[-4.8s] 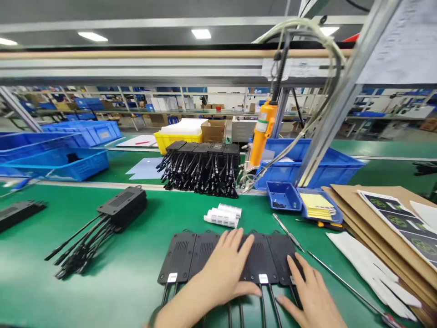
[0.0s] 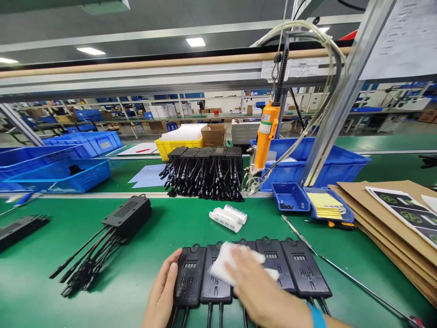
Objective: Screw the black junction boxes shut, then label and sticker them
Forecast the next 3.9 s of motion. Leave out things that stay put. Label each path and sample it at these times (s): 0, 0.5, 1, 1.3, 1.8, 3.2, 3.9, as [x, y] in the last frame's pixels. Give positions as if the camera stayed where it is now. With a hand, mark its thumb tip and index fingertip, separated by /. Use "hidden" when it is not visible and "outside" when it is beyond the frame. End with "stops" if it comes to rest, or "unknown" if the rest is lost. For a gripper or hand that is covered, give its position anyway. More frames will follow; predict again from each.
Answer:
white glove: [229, 261] [266, 227] [257, 240] [238, 249] [244, 235] [238, 239] [236, 237]
left hand: [175, 262]/[181, 253] [191, 269]/[188, 253] [192, 272]/[190, 256] [189, 272]/[189, 257] [188, 275]/[189, 256] [208, 289]/[201, 260] [203, 247]/[209, 246]
right hand: [237, 302]/[227, 273] [272, 235]/[259, 227] [250, 237]/[252, 243] [246, 257]/[233, 258] [253, 250]/[234, 243] [239, 243]/[239, 247] [239, 242]/[241, 246]

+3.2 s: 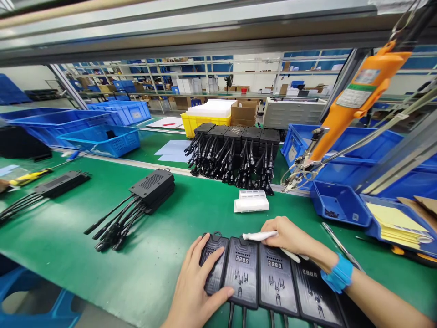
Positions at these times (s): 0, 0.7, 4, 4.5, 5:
white glove: [265, 237] [263, 235] hidden hidden [309, 274]
left hand: [228, 283]/[222, 251] [226, 237]/[231, 237] [194, 277]/[191, 254] unknown

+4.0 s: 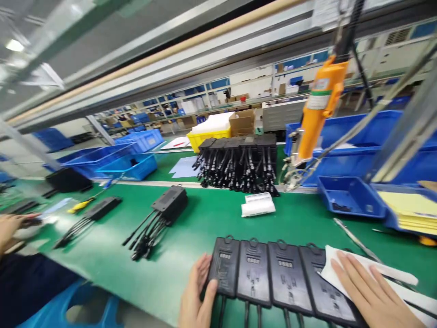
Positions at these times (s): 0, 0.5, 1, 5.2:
white glove: hidden hidden [324, 270] outside

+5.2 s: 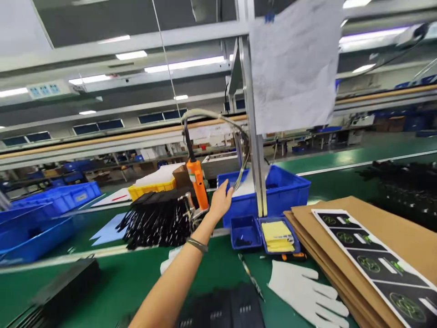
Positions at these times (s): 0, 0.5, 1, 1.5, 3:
black and green panel sticker: hidden [246, 302] [248, 317] [248, 316] [250, 320]
left hand: [235, 190]/[233, 182] outside outside outside outside

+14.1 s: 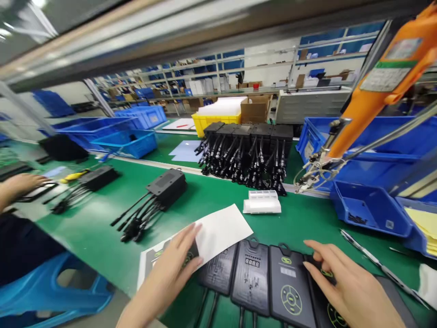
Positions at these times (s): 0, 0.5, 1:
sticker backing sheet: [201, 239] [182, 249] [241, 288]
left hand: [200, 256]/[204, 229] [190, 253]/[184, 230] [186, 300]/[213, 273]

